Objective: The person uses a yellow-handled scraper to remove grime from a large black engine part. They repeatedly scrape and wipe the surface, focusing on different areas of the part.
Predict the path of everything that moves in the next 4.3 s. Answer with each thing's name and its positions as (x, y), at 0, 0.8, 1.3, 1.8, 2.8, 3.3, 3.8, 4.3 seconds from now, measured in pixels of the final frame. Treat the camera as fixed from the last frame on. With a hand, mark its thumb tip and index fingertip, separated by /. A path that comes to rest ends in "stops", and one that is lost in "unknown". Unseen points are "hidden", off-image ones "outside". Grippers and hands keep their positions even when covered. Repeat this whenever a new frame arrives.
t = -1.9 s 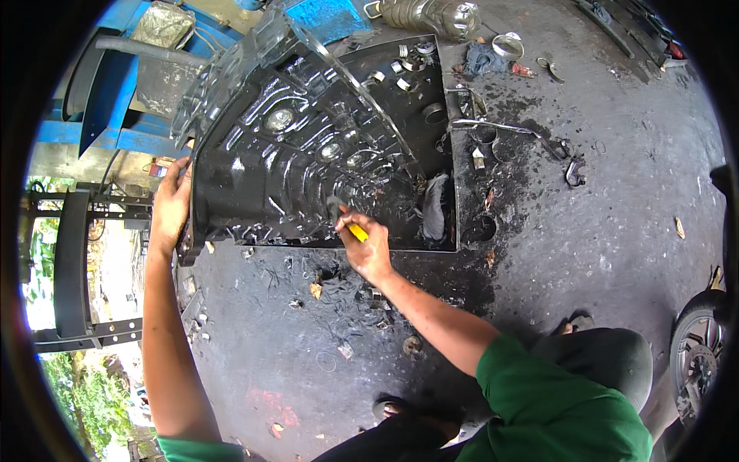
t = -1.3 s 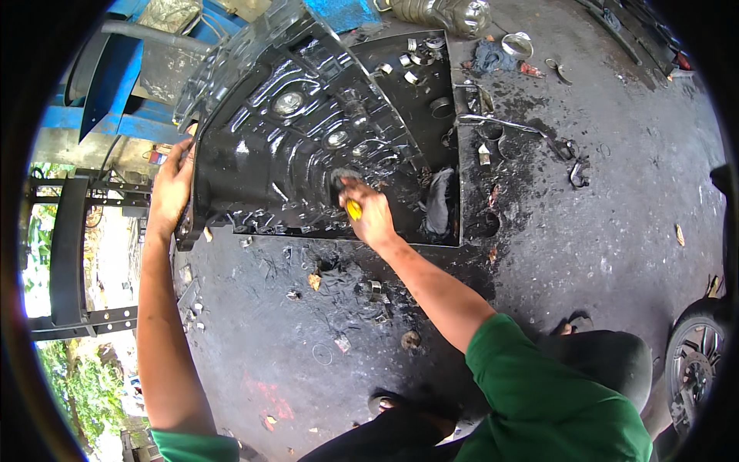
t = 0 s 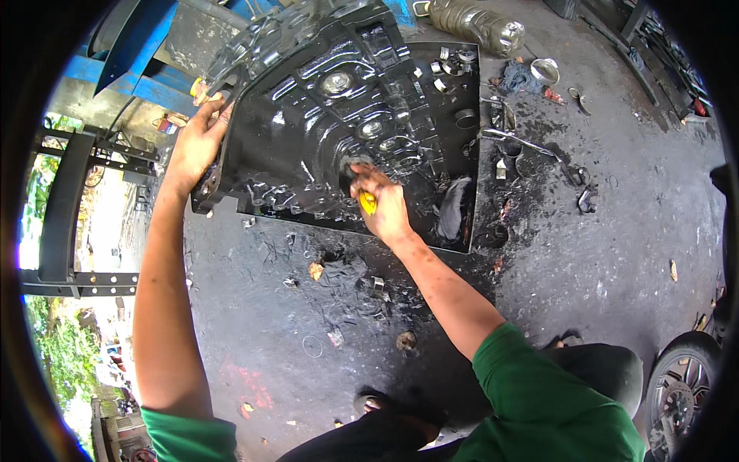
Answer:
yellow-handled cleaning brush: (364, 188) (358, 197) (366, 173) (350, 183) (351, 192) (351, 171) (353, 169) (361, 172)
right hand: (367, 204)/(362, 200) (362, 211)/(358, 209) (354, 189)/(356, 191) (343, 190)/(344, 192) (349, 199)/(346, 196) (351, 189)/(348, 187) (353, 188)/(351, 186) (356, 187)/(359, 186)

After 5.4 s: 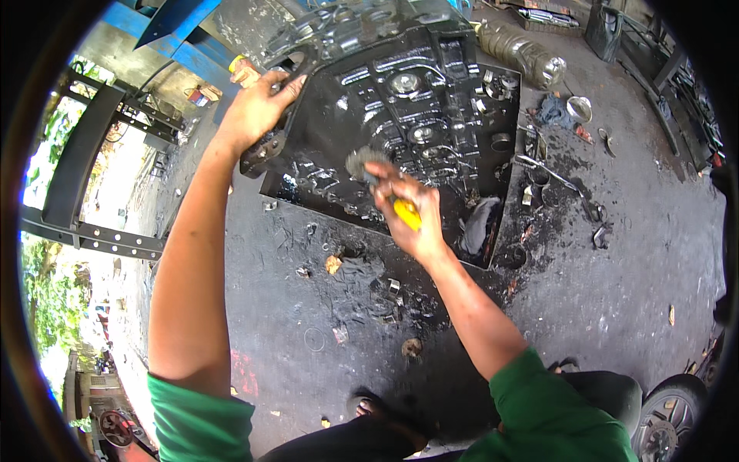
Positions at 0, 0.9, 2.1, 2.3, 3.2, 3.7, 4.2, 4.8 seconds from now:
yellow-handled cleaning brush: (389, 192) (391, 163) (359, 141) (389, 151) (383, 124) (385, 84) (383, 100) (402, 143)
right hand: (379, 194)/(383, 196) (387, 172)/(386, 169) (349, 150)/(355, 149) (371, 142)/(372, 137) (373, 121)/(375, 117) (372, 104)/(376, 105) (361, 104)/(369, 106) (394, 134)/(398, 135)

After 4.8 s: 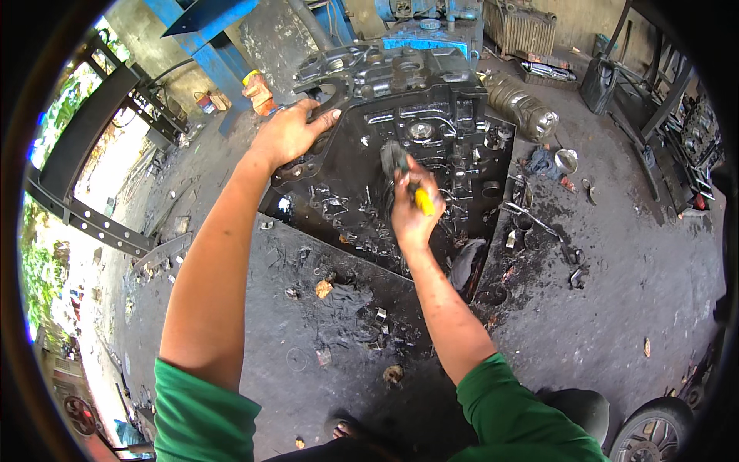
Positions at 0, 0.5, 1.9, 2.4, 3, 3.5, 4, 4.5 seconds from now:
yellow-handled cleaning brush: (410, 182) (399, 185) (412, 173) (441, 259) (420, 215) (405, 227) (407, 250) (412, 254)
left hand: (337, 113)/(312, 105) (340, 115)/(312, 105) (341, 113)/(315, 103) (332, 113)/(309, 105) (317, 111)/(304, 102) (312, 111)/(303, 100) (307, 108)/(301, 106) (305, 109)/(300, 104)
right hand: (404, 173)/(407, 174) (395, 169)/(396, 168) (405, 172)/(412, 168) (433, 263)/(430, 258) (421, 204)/(425, 191) (400, 220)/(404, 217) (402, 256)/(404, 252) (411, 261)/(411, 258)

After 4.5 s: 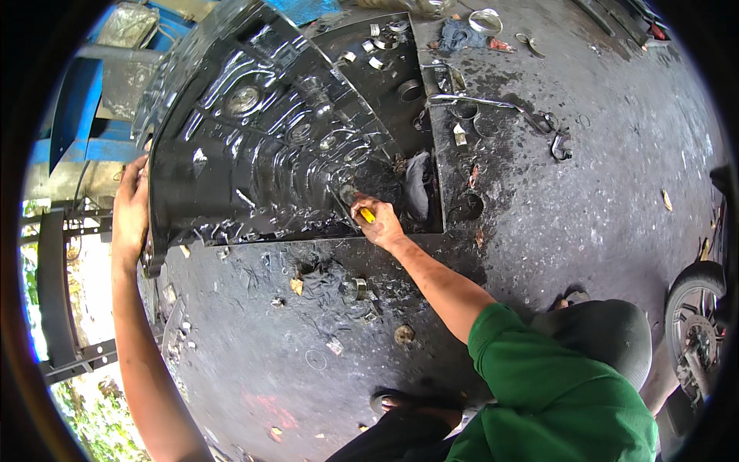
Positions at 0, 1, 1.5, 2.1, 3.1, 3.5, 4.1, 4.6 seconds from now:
yellow-handled cleaning brush: (358, 206) (374, 192) (372, 188) (371, 173) (368, 169) (367, 170) (363, 170) (342, 179)
left hand: (147, 165)/(148, 157) (147, 162)/(149, 154) (146, 168)/(146, 157) (148, 167)/(149, 157) (144, 182)/(139, 159) (132, 189)/(126, 160) (140, 171)/(140, 155) (143, 163)/(144, 155)
right hand: (361, 214)/(359, 210) (360, 202)/(367, 193) (365, 197)/(376, 186) (368, 183)/(382, 173) (369, 180)/(380, 172) (371, 180)/(380, 172) (363, 182)/(375, 175) (354, 193)/(354, 192)

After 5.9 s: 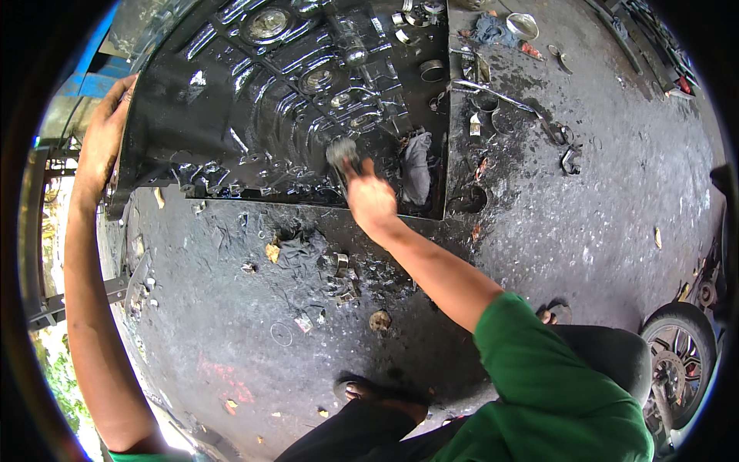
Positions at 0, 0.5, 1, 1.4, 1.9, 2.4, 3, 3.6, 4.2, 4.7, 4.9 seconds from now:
yellow-handled cleaning brush: (348, 163) (349, 172) (351, 170) (356, 169) (367, 186) (346, 182) (341, 149) (346, 172) (339, 151) (352, 182) (352, 173)
right hand: (360, 186)/(348, 163) (362, 190)/(358, 186) (370, 192)/(369, 188) (366, 186)/(370, 186) (377, 194)/(370, 186) (351, 190)/(351, 188) (345, 161)/(341, 157) (345, 172)/(348, 175) (343, 161)/(341, 162) (355, 185)/(359, 190) (357, 182)/(363, 187)

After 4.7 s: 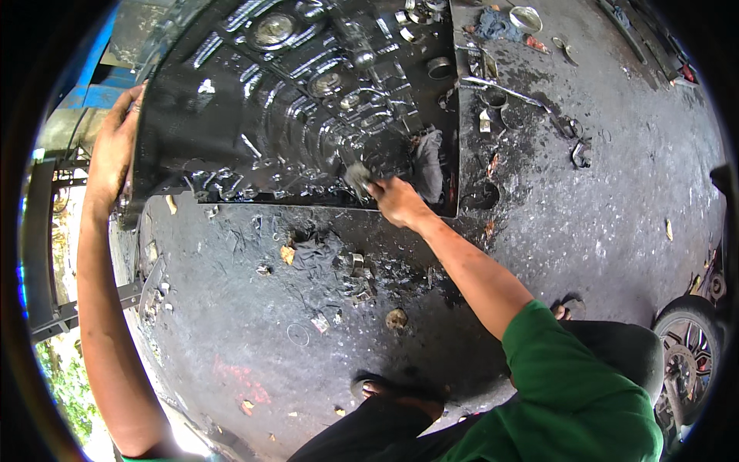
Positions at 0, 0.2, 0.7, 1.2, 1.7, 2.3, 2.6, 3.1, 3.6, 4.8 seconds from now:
yellow-handled cleaning brush: (365, 182) (364, 174) (373, 186) (397, 161) (421, 117) (424, 138) (416, 151) (402, 145) (412, 133) (421, 128)
right hand: (368, 185)/(372, 190) (370, 182)/(376, 186) (383, 200)/(385, 202) (398, 175)/(402, 177) (421, 134)/(421, 139) (433, 157)/(431, 154) (427, 175)/(428, 176) (412, 158)/(415, 163) (421, 142)/(428, 139) (421, 137)/(426, 124)

